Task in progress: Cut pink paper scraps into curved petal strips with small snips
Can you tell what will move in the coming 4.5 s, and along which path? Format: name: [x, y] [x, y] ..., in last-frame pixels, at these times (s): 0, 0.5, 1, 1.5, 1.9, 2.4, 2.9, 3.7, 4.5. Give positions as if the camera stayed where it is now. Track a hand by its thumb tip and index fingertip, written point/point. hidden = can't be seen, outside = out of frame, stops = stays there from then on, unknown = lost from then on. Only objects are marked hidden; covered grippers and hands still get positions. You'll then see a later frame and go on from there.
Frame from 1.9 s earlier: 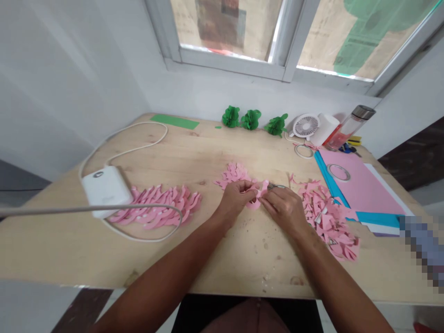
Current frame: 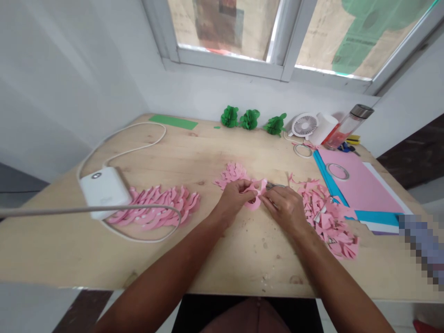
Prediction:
curved pink paper strip: [258, 195] [258, 196] [258, 196] [258, 193] [260, 190] [264, 191] stops
left hand: [259, 194]/[258, 191] [259, 194]/[258, 191] [261, 194]/[259, 190] [258, 192]/[255, 185] [261, 191]/[256, 181] [261, 190]/[258, 183] [263, 192]/[259, 185] [264, 190]/[262, 185] [260, 190]/[258, 184]
right hand: [263, 197]/[265, 201] [262, 197]/[265, 201] [262, 197]/[265, 200] [263, 196]/[264, 200] [266, 191]/[266, 204] [267, 189]/[270, 203] [265, 191]/[267, 202] stops

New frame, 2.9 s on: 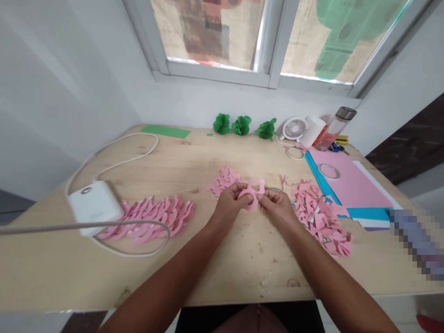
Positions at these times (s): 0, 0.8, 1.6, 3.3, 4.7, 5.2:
curved pink paper strip: [255, 195] [256, 197] [254, 197] [202, 226] [186, 212] [188, 211]
left hand: [255, 197]/[251, 190] [256, 195]/[254, 189] [252, 194]/[250, 189] [257, 259]/[275, 249] [231, 231]/[235, 219] [222, 188]/[223, 177]
right hand: [257, 195]/[261, 206] [257, 197]/[258, 203] [257, 198]/[259, 204] [194, 220]/[199, 230] [183, 209]/[185, 219] unknown

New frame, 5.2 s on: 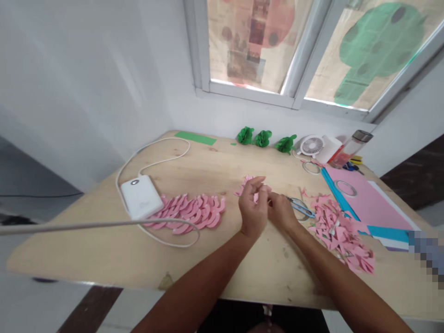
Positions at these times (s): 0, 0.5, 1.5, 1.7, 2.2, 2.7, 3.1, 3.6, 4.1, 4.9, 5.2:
left hand: [264, 189]/[264, 180] [252, 188]/[250, 181] [258, 191]/[256, 183] [258, 191]/[256, 183] [256, 191]/[252, 182] [260, 194]/[256, 184] [259, 192]/[255, 183] [260, 192]/[255, 183] [261, 192]/[256, 184] [261, 189]/[256, 182] [265, 186]/[261, 183]

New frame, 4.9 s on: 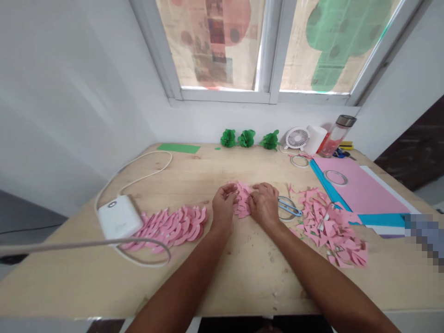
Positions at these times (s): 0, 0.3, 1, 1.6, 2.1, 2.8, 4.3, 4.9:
curved pink paper strip: hidden [243, 200] [245, 205] [246, 205] [247, 209] [244, 211] stops
left hand: [239, 193]/[234, 187] [241, 190]/[238, 187] [242, 190]/[240, 186] [246, 193]/[243, 186] [248, 194]/[245, 188] [248, 194]/[248, 197] stops

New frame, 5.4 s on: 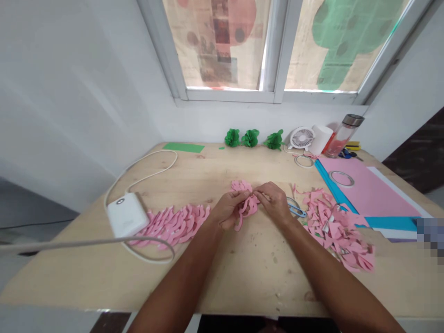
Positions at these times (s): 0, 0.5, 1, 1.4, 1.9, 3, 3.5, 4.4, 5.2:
curved pink paper strip: [244, 209] [244, 209] [246, 210] [248, 210] [248, 210] [248, 205] [248, 205] [252, 204] [252, 208]
left hand: [251, 193]/[250, 201] [252, 193]/[247, 202] [254, 195]/[250, 200] [256, 196]/[253, 200] [253, 195]/[254, 200] [246, 190]/[245, 189] [250, 194]/[248, 196] [253, 196]/[253, 198] [254, 196]/[253, 198]

